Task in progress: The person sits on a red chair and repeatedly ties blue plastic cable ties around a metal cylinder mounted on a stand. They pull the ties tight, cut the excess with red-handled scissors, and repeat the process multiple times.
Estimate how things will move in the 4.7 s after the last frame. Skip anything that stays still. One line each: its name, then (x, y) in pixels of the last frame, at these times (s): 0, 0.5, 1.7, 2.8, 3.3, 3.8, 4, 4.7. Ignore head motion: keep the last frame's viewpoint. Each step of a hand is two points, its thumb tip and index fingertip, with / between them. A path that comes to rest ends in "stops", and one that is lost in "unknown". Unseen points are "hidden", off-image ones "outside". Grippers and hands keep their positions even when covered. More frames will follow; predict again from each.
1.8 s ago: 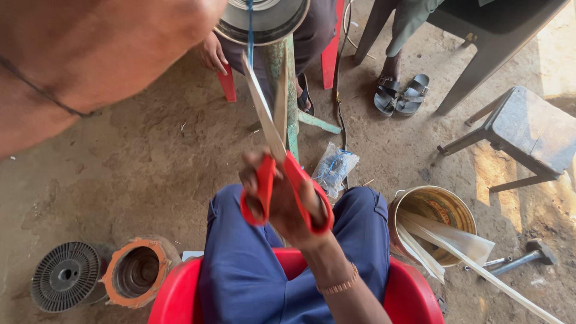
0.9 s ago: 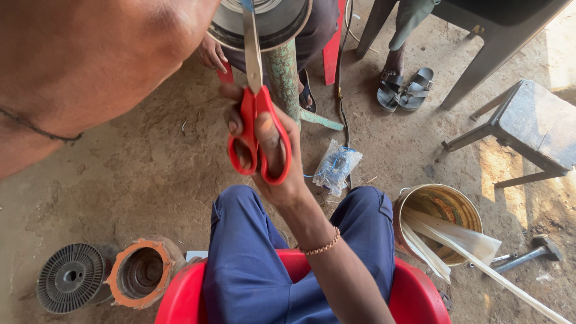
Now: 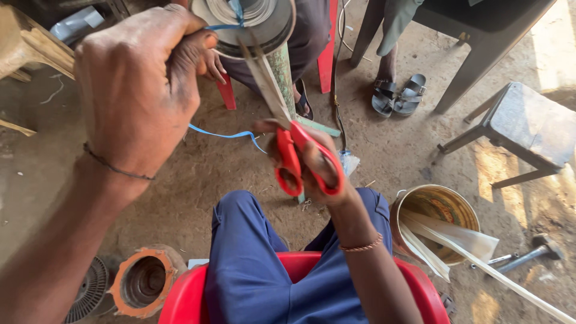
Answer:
red-handled scissors: (287, 126) (257, 103) (252, 87) (248, 85) (275, 244) (301, 249) (298, 259) hidden
long blue plastic strip: (220, 135) (209, 131) (204, 131) (204, 124) (269, 187) (300, 218) (300, 225) (268, 112)
left hand: (199, 41)/(199, 50) (193, 31)/(193, 45) (204, 43)/(202, 49) (211, 39)/(201, 52) (239, 179)/(246, 175) (298, 224)/(303, 228) (302, 227)/(299, 220) (214, 24)/(278, 29)
right hand: (316, 147)/(261, 125) (280, 124)/(233, 102) (296, 123)/(222, 89) (291, 117)/(217, 87) (258, 275)/(258, 234) (294, 264)/(303, 237) (293, 259)/(304, 250) (301, 148)/(311, 101)

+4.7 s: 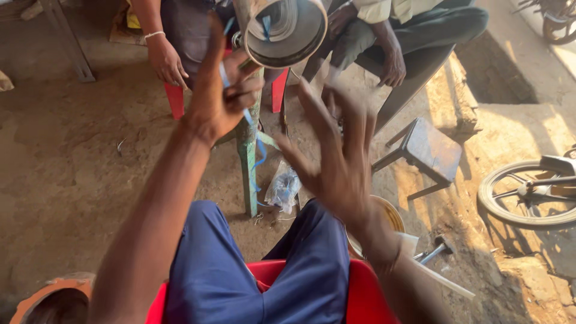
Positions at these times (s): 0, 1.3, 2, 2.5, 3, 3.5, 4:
long blue plastic strip: (249, 120) hidden hidden (251, 209) (228, 279) (232, 300) (257, 255)
white string pieces: hidden hidden hidden hidden (276, 307) outside (316, 248)

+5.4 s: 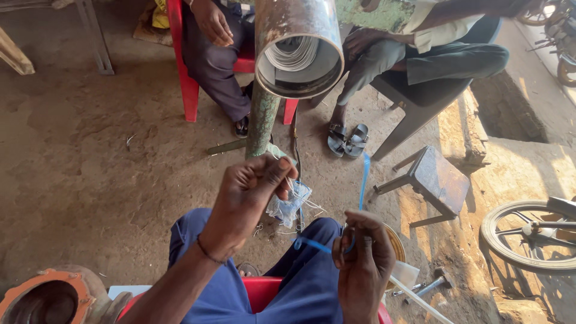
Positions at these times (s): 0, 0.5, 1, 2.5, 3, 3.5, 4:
long blue plastic strip: (322, 247) (330, 187) (336, 183) (328, 226) (366, 175) (327, 84) (328, 87)
white string pieces: (290, 183) (305, 202) (308, 210) (289, 90) hidden hidden hidden
left hand: (284, 166)/(294, 178) (299, 187)/(309, 188) (290, 214)/(306, 194) (268, 93)/(280, 71) (284, 101)/(287, 82) (282, 109)/(288, 85) (291, 113)/(296, 86)
right hand: (357, 228)/(348, 214) (315, 217)/(323, 208) (330, 222)/(333, 212) (341, 247)/(338, 232) (384, 207)/(376, 204) (343, 103)/(334, 104) (345, 104)/(336, 105)

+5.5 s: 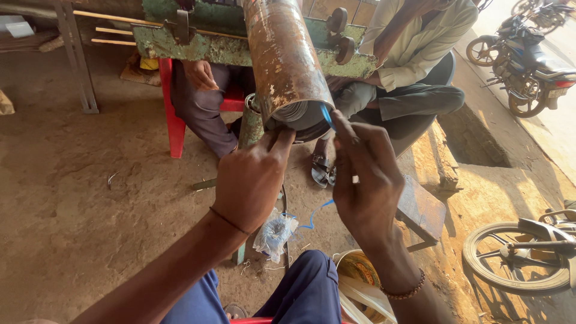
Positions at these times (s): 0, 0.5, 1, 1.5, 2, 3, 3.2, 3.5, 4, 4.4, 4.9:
long blue plastic strip: (328, 117) (338, 146) (342, 156) (328, 156) (317, 139) (323, 124) (325, 130) (327, 133) (315, 132) (309, 192) (314, 191)
left hand: (280, 149)/(287, 125) (275, 147)/(279, 134) (263, 151)/(273, 125) (271, 155)/(279, 133) (271, 164)/(278, 142) (269, 169)/(282, 138) (265, 165)/(280, 136) (259, 159)/(271, 138) (258, 159)/(268, 138) (261, 163)/(277, 132) (265, 165)/(279, 131)
right hand: (344, 144)/(340, 115) (346, 172)/(349, 151) (340, 174)/(352, 147) (339, 173)/(344, 157) (325, 156)/(331, 144) (333, 144)/(333, 119) (336, 155)/(329, 138) (326, 159)/(333, 141) (317, 148)/(327, 133) (310, 140)/(314, 121) (306, 137)/(312, 116)

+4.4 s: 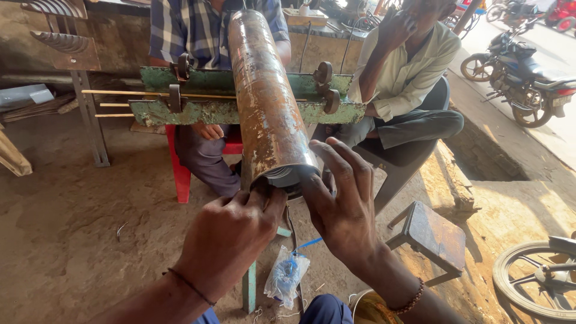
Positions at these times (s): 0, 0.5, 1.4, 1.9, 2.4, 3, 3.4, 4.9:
long blue plastic strip: (311, 242) (315, 241) (307, 239) (303, 200) (285, 252) (290, 255) (304, 205) (287, 225)
white string pieces: hidden hidden hidden hidden (251, 236) (250, 228) (269, 233) hidden
left hand: (261, 214)/(274, 182) (264, 215)/(276, 181) (270, 220)/(277, 192) (285, 291)/(280, 274) (234, 281)/(241, 248) (226, 273)/(239, 240) (261, 265)/(258, 246) (256, 211)/(265, 180)
right hand: (307, 188)/(308, 170) (303, 185)/(306, 165) (294, 181)/(298, 159) (306, 204)/(303, 189) (265, 190)/(259, 177) (266, 187)/(264, 178) (341, 218)/(341, 208) (299, 273)/(305, 254)

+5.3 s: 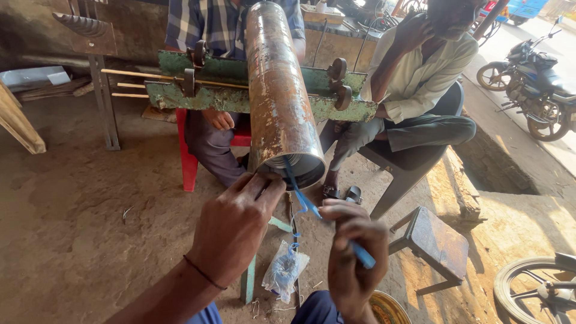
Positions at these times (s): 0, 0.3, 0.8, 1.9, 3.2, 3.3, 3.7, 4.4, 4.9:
long blue plastic strip: (308, 203) (299, 191) (284, 232) (309, 220) (293, 225) (295, 226) (298, 222) (297, 227) (302, 198)
left hand: (271, 201)/(278, 178) (267, 197)/(271, 181) (274, 201)/(283, 181) (286, 207)/(287, 190) (269, 198)/(275, 176) (271, 199)/(279, 178) (276, 200)/(285, 178) (274, 200)/(283, 177) (278, 191)/(281, 172)
right hand: (335, 234)/(336, 228) (323, 184)/(327, 170) (302, 166)/(310, 162) (298, 174)/(304, 168) (288, 163)/(293, 134) (290, 166)/(293, 132) (297, 175)/(300, 158) (288, 170)/(289, 159) (341, 215)/(348, 205)

